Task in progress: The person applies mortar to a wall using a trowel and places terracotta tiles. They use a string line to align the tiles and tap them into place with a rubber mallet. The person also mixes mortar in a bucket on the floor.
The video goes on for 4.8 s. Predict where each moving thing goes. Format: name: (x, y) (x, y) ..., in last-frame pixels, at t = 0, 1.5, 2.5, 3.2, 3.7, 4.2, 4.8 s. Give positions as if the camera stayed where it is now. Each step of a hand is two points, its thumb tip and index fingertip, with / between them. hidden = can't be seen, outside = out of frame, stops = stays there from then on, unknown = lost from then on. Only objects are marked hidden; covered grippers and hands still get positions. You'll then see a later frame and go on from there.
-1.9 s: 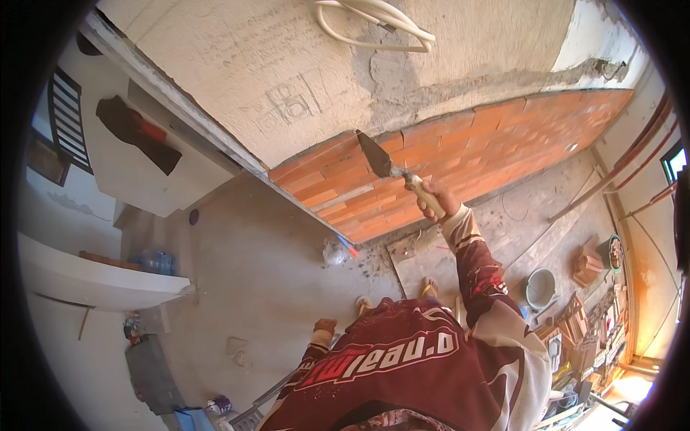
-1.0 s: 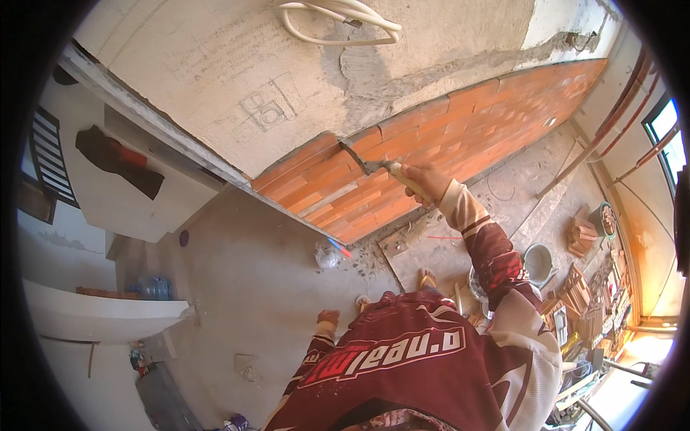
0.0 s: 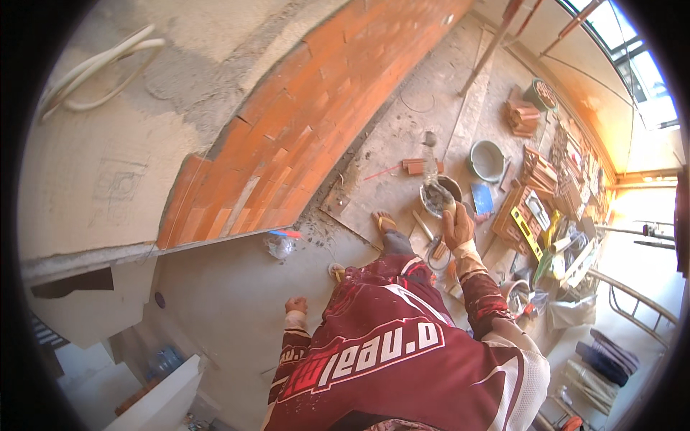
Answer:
pointed steel trowel with pale handle: (431, 175) (267, 142) (246, 149) (247, 151) (270, 123) (253, 138) (240, 162)
left hand: (305, 297)/(303, 298) (318, 306)/(312, 305) (323, 305)/(320, 303) (319, 306)/(317, 309) (317, 305)/(313, 306) (322, 304)/(319, 307) (323, 307)/(318, 303)
right hand: (443, 213)/(451, 202) (303, 154)/(306, 140) (266, 168)/(276, 154) (282, 156)/(273, 134) (298, 131)/(302, 120) (276, 145)/(286, 137) (263, 166)/(271, 159)

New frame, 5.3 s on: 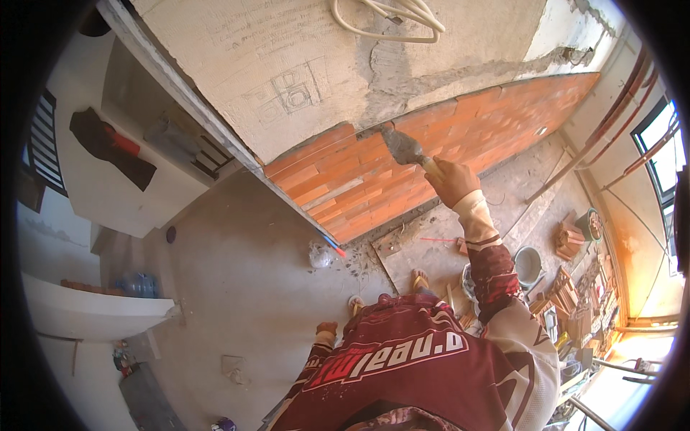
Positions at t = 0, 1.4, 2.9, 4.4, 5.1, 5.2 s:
pointed steel trowel with pale handle: (412, 154) (404, 164) (339, 183) (357, 234) (416, 265) (419, 266)
left hand: (338, 332)/(334, 326) (338, 319)/(338, 323) (311, 341)/(307, 339) (307, 336)/(306, 334) (272, 178)/(262, 173) (273, 175)/(263, 172)
right hand: (429, 175)/(430, 160) (424, 192)/(432, 176) (322, 221)/(338, 212) (352, 267)/(366, 259) (401, 286)/(412, 286) (404, 288)/(414, 288)

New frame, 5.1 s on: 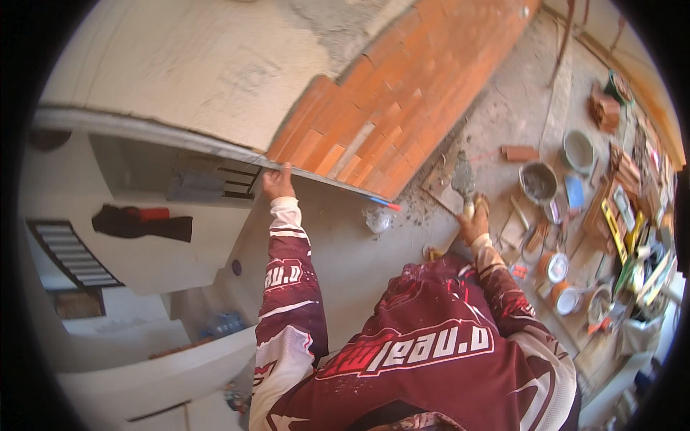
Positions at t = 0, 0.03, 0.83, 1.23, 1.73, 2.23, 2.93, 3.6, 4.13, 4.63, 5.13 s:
pointed steel trowel with pale handle: (466, 185) (470, 186) (504, 182) (501, 212) (505, 224) (471, 108) (371, 89) (410, 133) (530, 218) (543, 217) (541, 244)
left hand: (286, 164)/(276, 166) (285, 161)/(277, 164) (267, 168)/(261, 171) (264, 161)/(259, 172) (278, 159)/(268, 168) (277, 172)/(264, 163) (291, 166)/(277, 152) (371, 228)/(362, 222) (388, 289)/(386, 286) (427, 245)/(421, 243) (427, 240)/(422, 237)
right hand: (460, 214)/(471, 209) (464, 215)/(475, 211) (493, 204)/(499, 206) (488, 230)/(493, 234) (489, 241)/(495, 245) (446, 156)/(453, 142) (373, 142)/(376, 128) (427, 163)/(432, 163) (518, 239)/(522, 239) (540, 233)/(544, 232) (537, 263)/(542, 257)

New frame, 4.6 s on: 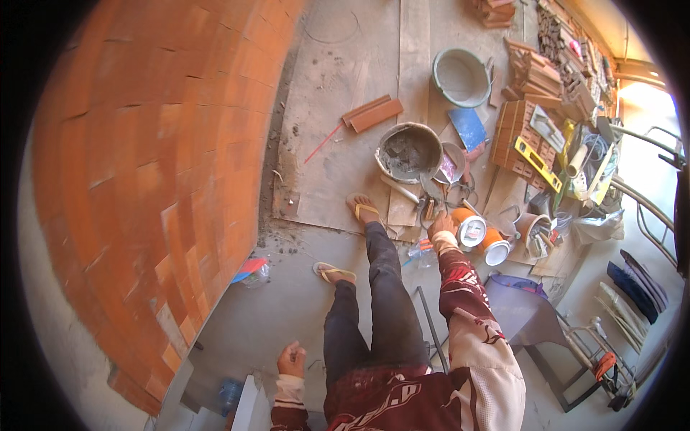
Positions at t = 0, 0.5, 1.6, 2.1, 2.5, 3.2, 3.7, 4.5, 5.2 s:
pointed steel trowel with pale handle: (434, 197) (445, 213) (154, 377) (153, 396) (148, 394) (134, 379) (111, 355) (98, 340) (104, 346)
left hand: (301, 349)/(295, 342) (297, 346)/(292, 340) (332, 341)/(332, 341) (325, 331)/(322, 328) (314, 330)/(310, 325) (329, 336)/(325, 332) (336, 337)/(331, 334) stops
right hand: (437, 223)/(442, 216) (446, 240)/(451, 230) (185, 381)/(161, 372) (178, 398)/(156, 397) (177, 398)/(152, 393) (160, 382)/(135, 378) (136, 361)/(110, 353) (114, 341)/(91, 340) (113, 338)/(96, 344)

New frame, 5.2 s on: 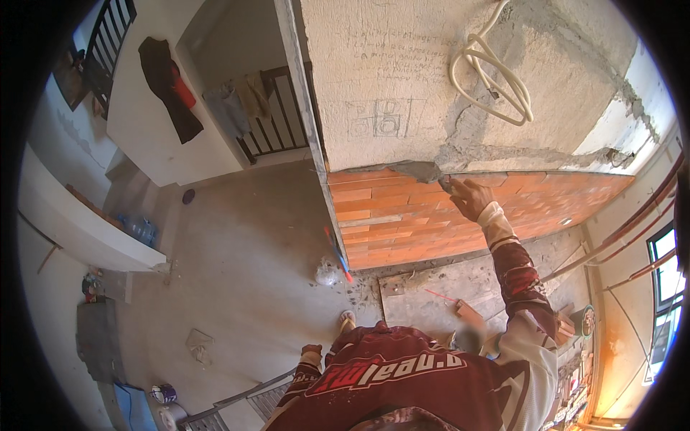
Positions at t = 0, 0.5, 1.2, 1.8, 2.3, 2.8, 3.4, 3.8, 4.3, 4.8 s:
pointed steel trowel with pale handle: (431, 175) (422, 176) (404, 181) (419, 183) (475, 217) (533, 310) (514, 356) (511, 354) (503, 277) (451, 219)
left hand: (322, 356)/(318, 350) (319, 356)/(318, 351) (318, 351)/(317, 345) (317, 347)/(315, 341) (316, 340)/(315, 335) (323, 318)/(321, 319) (333, 308)/(331, 307) (328, 314)/(326, 314) (333, 315)/(328, 315) (321, 338)/(322, 333)
right hand: (456, 199)/(452, 180) (444, 202)/(441, 182) (421, 207)/(423, 188) (437, 212)/(440, 192) (483, 248)/(492, 229) (528, 338)/(539, 327) (509, 368)/(505, 376) (501, 365)/(500, 370) (491, 299)/(489, 305) (453, 244)/(453, 249)

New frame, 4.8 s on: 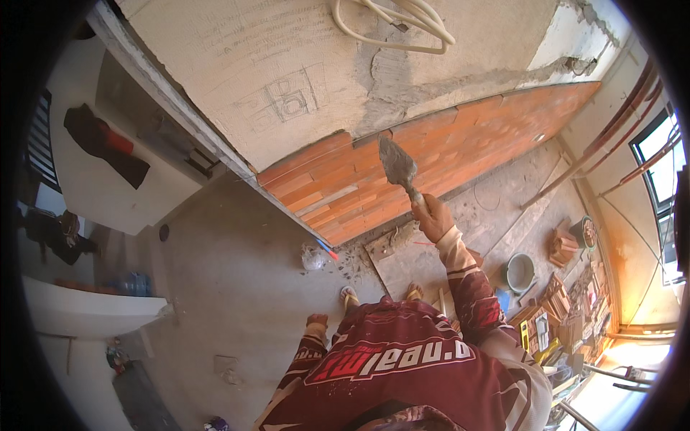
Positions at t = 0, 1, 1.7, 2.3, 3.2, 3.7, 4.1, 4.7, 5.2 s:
pointed steel trowel with pale handle: (403, 175) (394, 187) (405, 166) (421, 155) (402, 169) (394, 165) (384, 170) (383, 175) (375, 187)
left hand: (325, 326)/(324, 321) (327, 320)/(326, 321) (324, 323)/(322, 318) (325, 313)/(326, 317) (325, 312)/(325, 315) (326, 312)/(325, 315) (329, 310)/(328, 311) (329, 325)/(326, 319) (329, 326)/(328, 321)
right hand: (413, 202)/(416, 205) (396, 209)/(394, 213) (419, 180)/(415, 194) (422, 179)/(428, 181) (411, 186)/(416, 197) (401, 190)/(401, 191) (396, 198)/(396, 196) (398, 201)/(401, 198) (390, 218)/(394, 197)

